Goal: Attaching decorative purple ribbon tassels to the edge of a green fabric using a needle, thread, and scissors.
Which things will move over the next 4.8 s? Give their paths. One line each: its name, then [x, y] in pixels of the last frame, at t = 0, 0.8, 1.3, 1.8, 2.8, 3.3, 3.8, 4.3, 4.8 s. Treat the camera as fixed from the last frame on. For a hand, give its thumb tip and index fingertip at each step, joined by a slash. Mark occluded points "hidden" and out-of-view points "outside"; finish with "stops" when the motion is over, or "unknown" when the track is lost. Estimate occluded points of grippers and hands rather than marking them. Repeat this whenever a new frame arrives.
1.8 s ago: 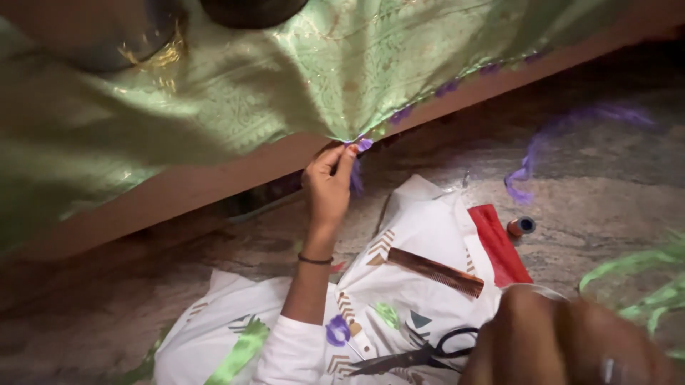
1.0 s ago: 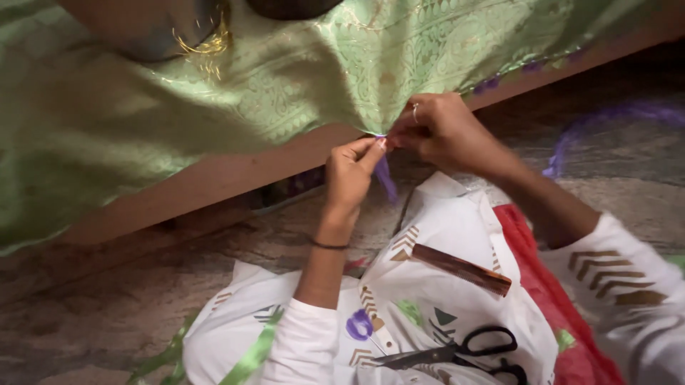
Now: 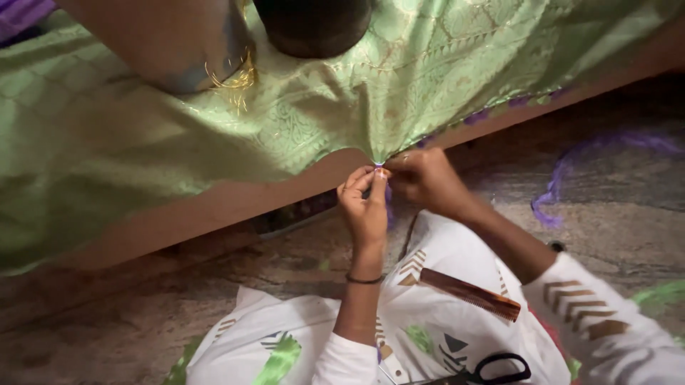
purple thread tassel bundle: [387, 192] [378, 181] [375, 171] [378, 172] [384, 173] [387, 192] [385, 181] [395, 184] [397, 184]
left hand: [382, 174]/[384, 172] [382, 174]/[379, 166] [374, 168]/[376, 168] [371, 170]/[369, 165] [382, 164]/[379, 165] [386, 166]/[380, 165] [378, 163]/[378, 152] [389, 156]/[385, 150] [386, 157]/[380, 153]
right hand: [391, 181]/[384, 168] [368, 151]/[366, 145] [397, 175]/[392, 164] [356, 159]/[359, 149] [398, 171]/[395, 163] [397, 154]/[392, 159] [403, 152]/[399, 155] [400, 153]/[402, 148] [393, 162]/[406, 148]

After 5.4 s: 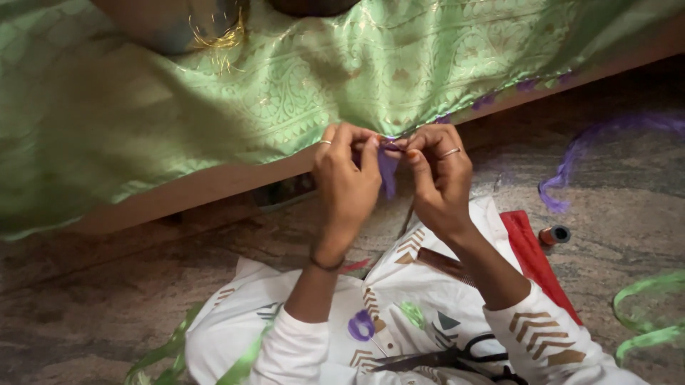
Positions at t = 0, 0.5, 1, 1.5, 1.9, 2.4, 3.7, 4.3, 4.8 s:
purple thread tassel bundle: [387, 169] [394, 179] [395, 176] [397, 179] [402, 165] [406, 172] [392, 167] [384, 172] [392, 184]
black-handled scissors: [454, 357] [454, 357] [454, 357] [454, 357] [454, 357] [454, 357] [472, 346] [484, 236] [479, 230]
left hand: [373, 137]/[370, 138] [396, 152]/[399, 147] [388, 148]/[382, 143] [392, 143]/[388, 143] [382, 130]/[381, 129] [402, 122]/[410, 141] [375, 144]/[374, 146] [363, 151]/[364, 152] [369, 155]/[368, 157]
right hand: [409, 149]/[409, 152] [415, 144]/[412, 143] [400, 146]/[401, 135] [405, 155]/[406, 149] [433, 131]/[435, 127] [432, 114]/[428, 116] [511, 371]/[503, 351] [488, 262]/[495, 275] [486, 252]/[498, 274]

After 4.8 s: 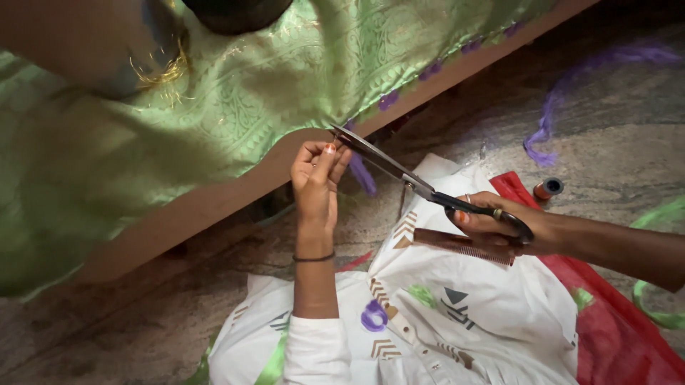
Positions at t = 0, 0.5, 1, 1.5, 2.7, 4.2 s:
purple thread tassel bundle: [360, 169] [352, 138] [355, 153] [360, 162] [358, 180] [407, 260]
black-handled scissors: [433, 196] [445, 194] [478, 158] [483, 127] [445, 137] [473, 326]
left hand: [329, 146]/[328, 148] [329, 136]/[323, 129] [339, 129]/[344, 124] [351, 141]/[365, 142] [343, 142]/[354, 140] [289, 184]/[284, 182]
right hand: [458, 215]/[476, 232] [484, 211]/[477, 227] [501, 186]/[520, 191] [528, 166]/[523, 125] [478, 175]/[487, 144] [491, 274]/[477, 242]

